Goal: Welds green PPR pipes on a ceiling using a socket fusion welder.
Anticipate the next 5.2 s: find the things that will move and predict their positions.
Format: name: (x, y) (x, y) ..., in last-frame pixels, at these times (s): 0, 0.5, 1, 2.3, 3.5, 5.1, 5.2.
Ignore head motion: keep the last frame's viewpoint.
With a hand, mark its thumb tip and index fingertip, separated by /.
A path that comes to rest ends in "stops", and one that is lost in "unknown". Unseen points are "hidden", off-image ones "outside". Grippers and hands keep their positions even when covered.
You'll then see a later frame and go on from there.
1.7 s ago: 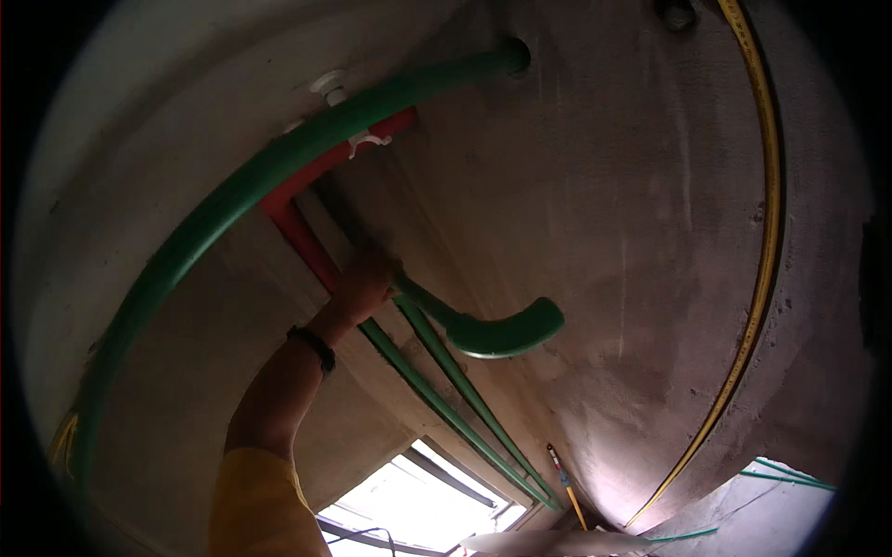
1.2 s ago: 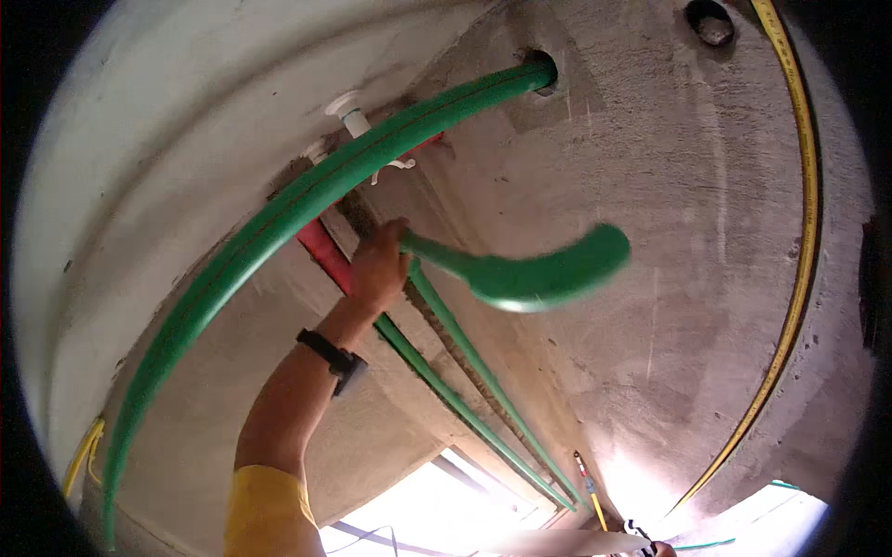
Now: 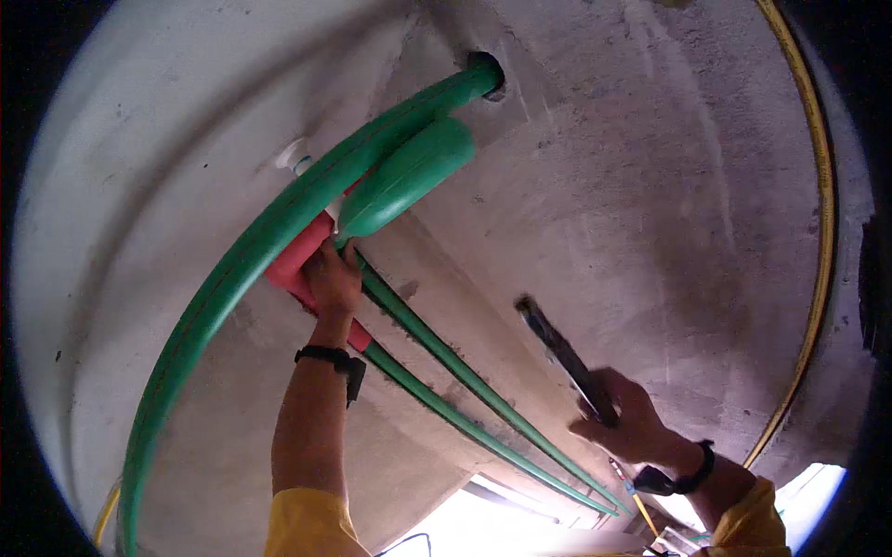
green PPR pipe with curved bypass fitting: (397, 185) (398, 189) (389, 194) (369, 269) (400, 250) (498, 334) (495, 340)
long straight green PPR pipe: (237, 272) (237, 272) (237, 272) (237, 272) (240, 371) (163, 517) (161, 518)
black pipe cutter: (564, 358) (592, 101) (568, 110) (354, 359) (366, 357) (443, 411) (440, 413)
left hand: (349, 241)/(327, 232) (358, 240)/(332, 222) (357, 247)/(335, 225) (358, 288)/(353, 268) (412, 208)/(384, 198) (401, 154)/(399, 191) (385, 159)/(383, 193)
right hand: (569, 430)/(579, 388) (442, 163)/(477, 160) (416, 174)/(463, 163) (378, 324)/(374, 315) (386, 317)/(378, 297) (434, 385)/(441, 373) (432, 387)/(439, 375)

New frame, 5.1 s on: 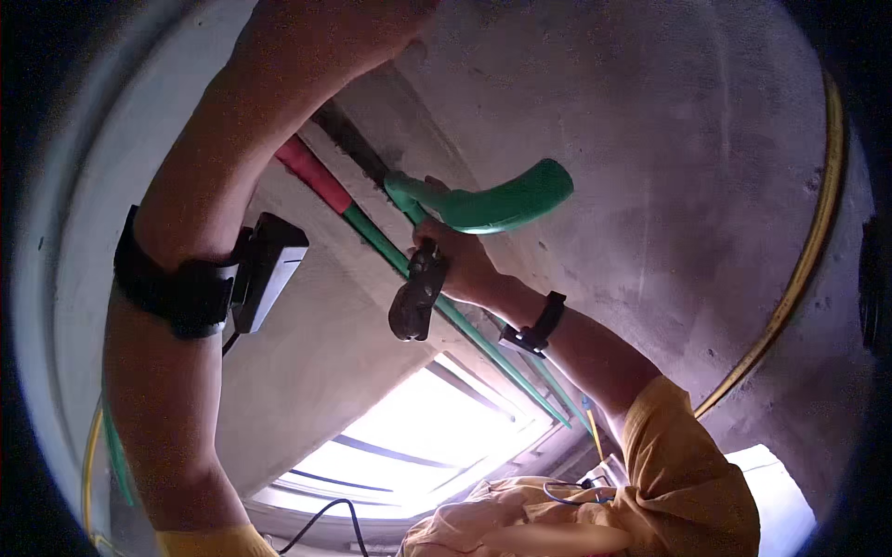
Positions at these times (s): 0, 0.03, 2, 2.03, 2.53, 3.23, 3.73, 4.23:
green PPR pipe with curved bypass fitting: (491, 210) (487, 216) (531, 240) stops
long straight green PPR pipe: (114, 448) (112, 451) (167, 223) (166, 224) (163, 230) (161, 230) (163, 231) (156, 234)
black pipe cutter: (420, 290) (416, 292) (436, 109) (432, 99) (421, 73) (421, 59) (416, 74) (413, 90)
left hand: outside/(419, 22) outside/(401, 20) (398, 7)/(365, 21) (396, 8)/(362, 22) (386, 12)/(350, 6) (389, 14)/outside (439, 24)/outside (437, 24)/(383, 3)
right hand: (412, 260)/(421, 246) (410, 261)/(419, 248) (460, 175)/(415, 123) (455, 169)/(411, 114) (447, 141)/(392, 60) (424, 112)/(387, 30) (411, 117)/(398, 55) (411, 127)/(393, 78)

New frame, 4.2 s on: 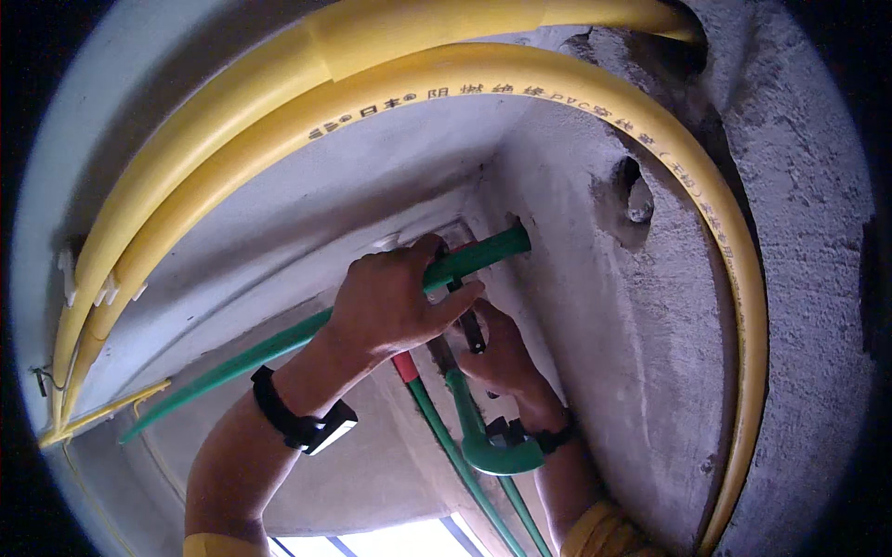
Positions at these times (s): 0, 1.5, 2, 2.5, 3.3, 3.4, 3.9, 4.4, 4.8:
long straight green PPR pipe: (272, 350) (252, 357) (327, 476) outside hidden hidden hidden hidden hidden
black pipe cutter: (467, 317) (512, 305) (505, 316) (535, 399) outside outside outside outside outside
left hand: (470, 290)/(440, 262) (490, 274)/(455, 243) (351, 476)/(340, 484) outside unknown
right hand: (458, 347)/(456, 304) (485, 325)/(497, 313) (499, 346)/(511, 355) (533, 408)/(538, 420) unknown

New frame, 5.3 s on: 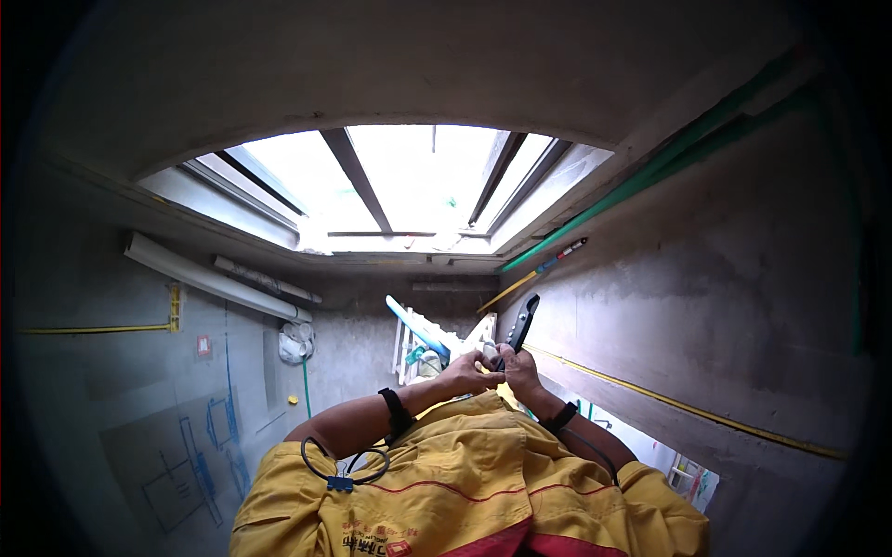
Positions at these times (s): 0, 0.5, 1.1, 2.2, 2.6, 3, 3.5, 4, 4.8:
black pipe cutter: (519, 330) (507, 344) (494, 378) (474, 365) (470, 370) hidden hidden hidden hidden
green socket fusion welder with cord: hidden (416, 355) (416, 355) (416, 355) (416, 355) (410, 353) (400, 346) (382, 350) (539, 386)
left hand: (504, 376)/(488, 371) (496, 382)/(480, 378) (479, 406)/(476, 393) (423, 431)/(418, 426) (423, 414)/(416, 415) (423, 371)/(427, 377) (373, 368)/(376, 367) (428, 355)/(433, 364) (506, 404)/(507, 400)
right hand: (502, 346)/(493, 357) (490, 358)/(485, 368) (484, 383)/(477, 392) (477, 370)/(475, 379) (472, 384)/(469, 385) (477, 390)/(478, 396) (457, 395)/(456, 393) (487, 377)/(489, 393) (543, 385)/(541, 389)

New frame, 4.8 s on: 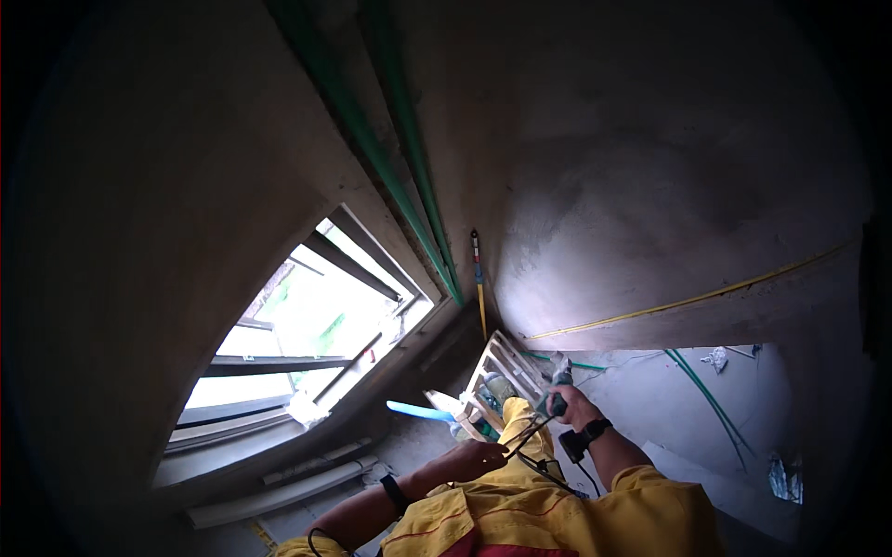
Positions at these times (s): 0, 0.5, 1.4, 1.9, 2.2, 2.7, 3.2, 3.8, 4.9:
green PPR pipe with curved bypass fitting: hidden (576, 18) outside hidden hidden hidden hidden hidden hidden
green socket fusion welder with cord: (560, 382) (571, 399) (606, 214) (529, 78) (492, 11) (481, 6) (544, 11) (536, 20) (501, 28)
left hand: (501, 462)/(503, 454) (430, 319)/(429, 302) unknown
right hand: (549, 392)/(551, 395) (583, 442)/(585, 439) (689, 283)/(691, 249) (725, 211)/(710, 157) (788, 139)/(755, 159) (763, 130)/(741, 165) (810, 163)/(787, 155) (795, 190)/(769, 199) (698, 130)/(699, 80)

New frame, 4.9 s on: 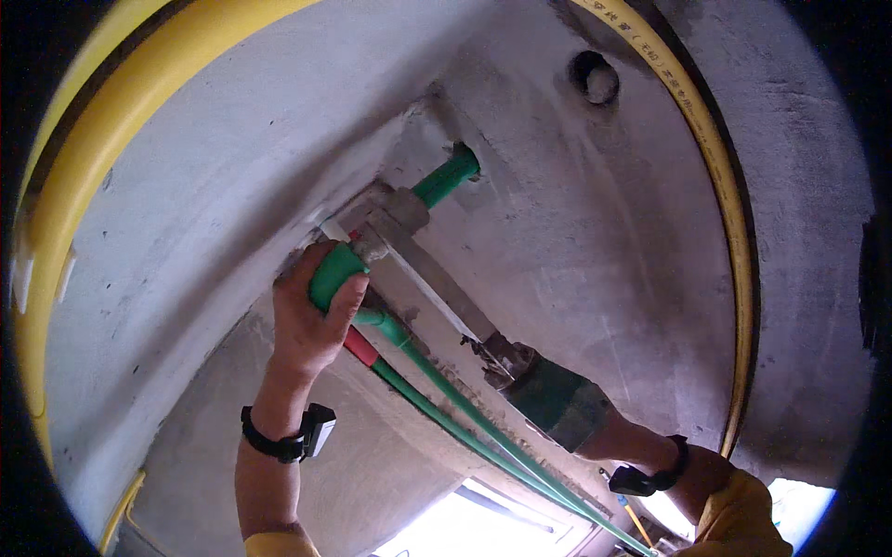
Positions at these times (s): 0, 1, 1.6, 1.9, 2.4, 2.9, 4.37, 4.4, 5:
green PPR pipe with curved bypass fitting: (332, 276) (352, 262) (338, 270) (342, 270) (345, 266) (344, 265) (355, 259) stops
green socket fusion welder with cord: (513, 368) (524, 367) (543, 351) (538, 355) (530, 356) (541, 347) (536, 337) (535, 337) (557, 335)
left hand: (366, 276)/(347, 255) (385, 266)/(367, 253) (375, 265)/(357, 258) (375, 268)/(359, 262) (372, 267)/(355, 261) (377, 263)/(356, 253) (384, 262)/(370, 252) stops
right hand: (533, 433)/(529, 408) (555, 451)/(546, 438) (599, 433)/(593, 421) (572, 431)/(564, 403) (559, 419)/(537, 396) (601, 428)/(589, 398) (598, 418)/(603, 383) (597, 420)/(603, 381) (632, 428)/(641, 410)

